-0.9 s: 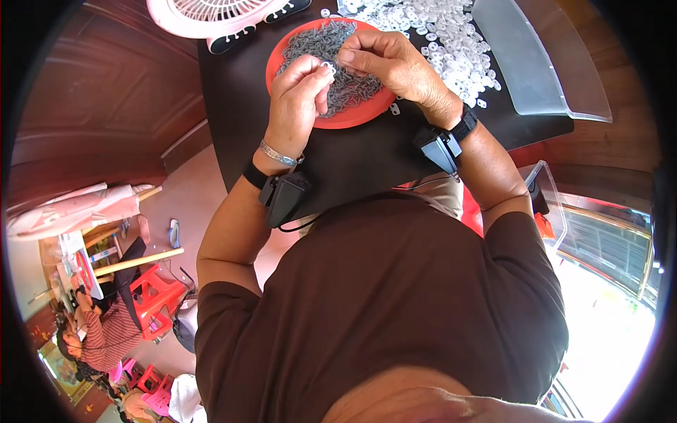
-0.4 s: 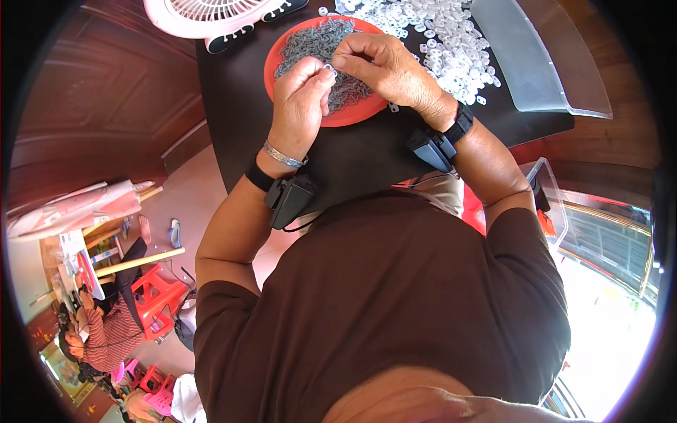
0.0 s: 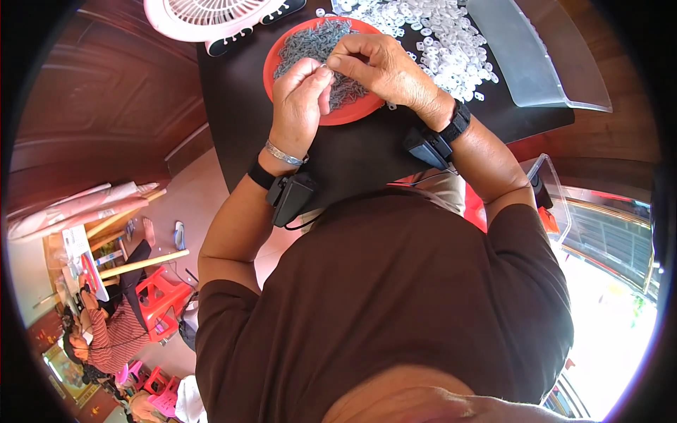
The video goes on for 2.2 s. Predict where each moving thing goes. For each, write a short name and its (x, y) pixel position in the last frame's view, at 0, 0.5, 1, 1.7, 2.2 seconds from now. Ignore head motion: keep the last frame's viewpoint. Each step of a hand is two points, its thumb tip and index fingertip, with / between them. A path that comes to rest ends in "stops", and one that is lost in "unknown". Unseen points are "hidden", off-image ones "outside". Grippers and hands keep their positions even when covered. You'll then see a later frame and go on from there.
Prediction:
right hand: (333, 64)/(336, 65) (340, 57)/(336, 59) (334, 69)/(339, 68) (425, 49)/(428, 46) (423, 87)/(428, 81)

